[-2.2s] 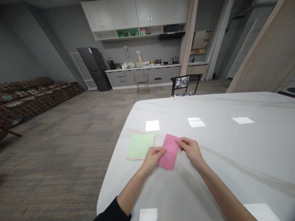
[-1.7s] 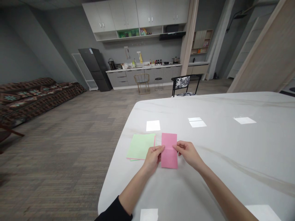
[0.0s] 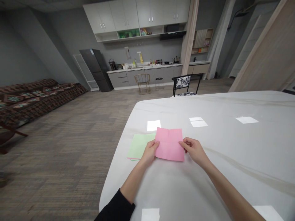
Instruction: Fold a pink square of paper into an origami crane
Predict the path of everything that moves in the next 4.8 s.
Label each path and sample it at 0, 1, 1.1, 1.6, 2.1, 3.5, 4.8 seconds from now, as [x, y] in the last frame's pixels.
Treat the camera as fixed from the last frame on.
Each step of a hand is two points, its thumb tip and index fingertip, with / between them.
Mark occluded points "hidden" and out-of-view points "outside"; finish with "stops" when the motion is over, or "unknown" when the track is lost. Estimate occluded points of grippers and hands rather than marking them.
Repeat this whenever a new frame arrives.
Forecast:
pink square of paper: [169, 144] [172, 152] [172, 153] [172, 152] [171, 152] [169, 151] [177, 152]
left hand: [162, 141]/[165, 141] [159, 146]/[166, 146] [160, 144]/[166, 146] [170, 147]/[172, 148] [169, 147]/[171, 148] [167, 142]/[168, 143] [173, 147]/[175, 146]
right hand: [179, 141]/[183, 148] [186, 145]/[178, 147] [185, 144]/[178, 148] [178, 147]/[176, 150] [175, 148]/[173, 150] [174, 146]/[174, 148] [178, 143]/[178, 143]

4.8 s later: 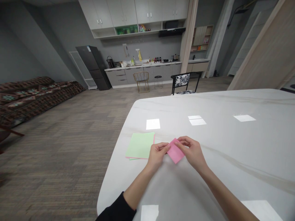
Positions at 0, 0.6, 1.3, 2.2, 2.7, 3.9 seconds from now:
left hand: [171, 145]/[173, 145] [170, 144]/[172, 144] [175, 150]/[174, 146] [180, 157]/[179, 155] [175, 149]/[171, 147] [173, 148]/[172, 145]

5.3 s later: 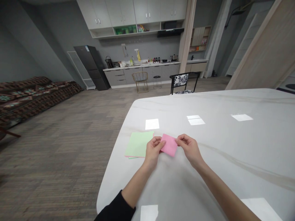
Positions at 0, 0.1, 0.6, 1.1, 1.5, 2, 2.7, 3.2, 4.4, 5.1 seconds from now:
pink square of paper: [169, 145] [166, 145] [162, 141] [162, 143] [165, 147] [167, 149] [175, 150] [172, 146] [171, 145] [171, 150]
left hand: [167, 141]/[164, 141] [163, 139]/[161, 140] [165, 141]/[165, 142] [161, 137]/[162, 140] [163, 138]/[163, 146] [163, 139]/[164, 142] [172, 151]/[170, 156] [173, 149]/[175, 150] [166, 142]/[166, 145] [166, 142]/[165, 145]
right hand: [176, 139]/[178, 142] [173, 141]/[175, 145] [169, 144]/[170, 148] [168, 145]/[170, 151] [170, 143]/[173, 151] [168, 145]/[170, 150] [171, 144]/[174, 148] [173, 143]/[174, 146] [171, 145]/[171, 147] [169, 147]/[169, 148]

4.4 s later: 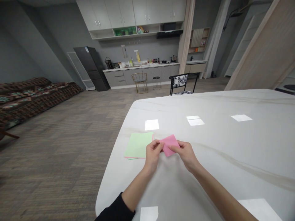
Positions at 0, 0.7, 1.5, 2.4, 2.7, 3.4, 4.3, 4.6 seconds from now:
pink square of paper: [170, 145] [170, 151] [171, 149] [168, 148] [160, 142] [170, 145] [175, 146] [174, 148]
left hand: [165, 143]/[165, 146] [165, 143]/[164, 146] [166, 143]/[165, 146] [165, 144]/[164, 147] [158, 140]/[156, 143] [170, 147]/[170, 145] [172, 156]/[168, 157] [173, 156]/[171, 154]
right hand: [170, 146]/[170, 148] [168, 147]/[168, 149] [168, 146]/[167, 148] [168, 147]/[168, 149] [169, 145]/[172, 150] [170, 144]/[168, 144] [176, 140]/[178, 142] [175, 140]/[176, 144]

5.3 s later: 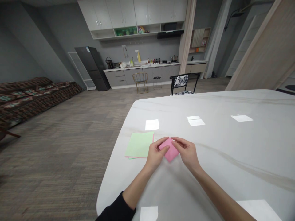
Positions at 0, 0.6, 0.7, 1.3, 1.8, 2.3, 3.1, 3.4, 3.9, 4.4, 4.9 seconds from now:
pink square of paper: [170, 150] [170, 152] [170, 152] [167, 149] [169, 149] [171, 150] [162, 142] [164, 140] [162, 145] [163, 148] [166, 143]
left hand: [169, 146]/[169, 138] [170, 145]/[169, 144] [170, 144]/[168, 144] [163, 140]/[162, 144] [166, 142]/[166, 144] [169, 143]/[168, 145] [156, 136]/[156, 141] [158, 136]/[163, 137] [167, 145]/[168, 145] [161, 147]/[161, 148] [158, 141]/[161, 140]
right hand: [173, 142]/[172, 139] [170, 144]/[170, 141] [170, 143]/[172, 141] [173, 141]/[176, 140] [169, 145]/[167, 145] [168, 146]/[168, 148] [168, 146]/[169, 150] [170, 143]/[169, 147] [171, 143]/[171, 140] [166, 150]/[170, 141] [174, 142]/[173, 142]

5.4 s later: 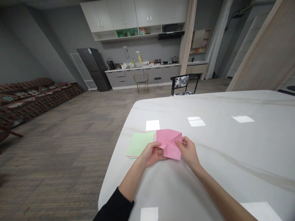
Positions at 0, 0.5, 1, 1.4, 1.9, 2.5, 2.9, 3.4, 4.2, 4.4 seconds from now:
pink square of paper: [169, 144] [164, 145] [165, 145] [170, 146] [171, 151] [168, 146] [171, 152] [173, 152] [171, 148] [171, 148]
left hand: [162, 145]/[167, 142] [163, 142]/[162, 136] [162, 142]/[161, 140] [162, 139]/[168, 144] [171, 155]/[172, 143] [163, 148]/[166, 146] [168, 150]/[169, 151] [171, 149]/[170, 143] [166, 142]/[163, 142] [167, 142]/[163, 143]
right hand: [176, 140]/[177, 143] [170, 148]/[169, 144] [172, 143]/[170, 144] [170, 145]/[166, 145] [173, 150]/[168, 143] [170, 156]/[169, 147] [169, 155]/[168, 150] [172, 147]/[174, 150] [173, 144]/[175, 144] [174, 142]/[176, 145]

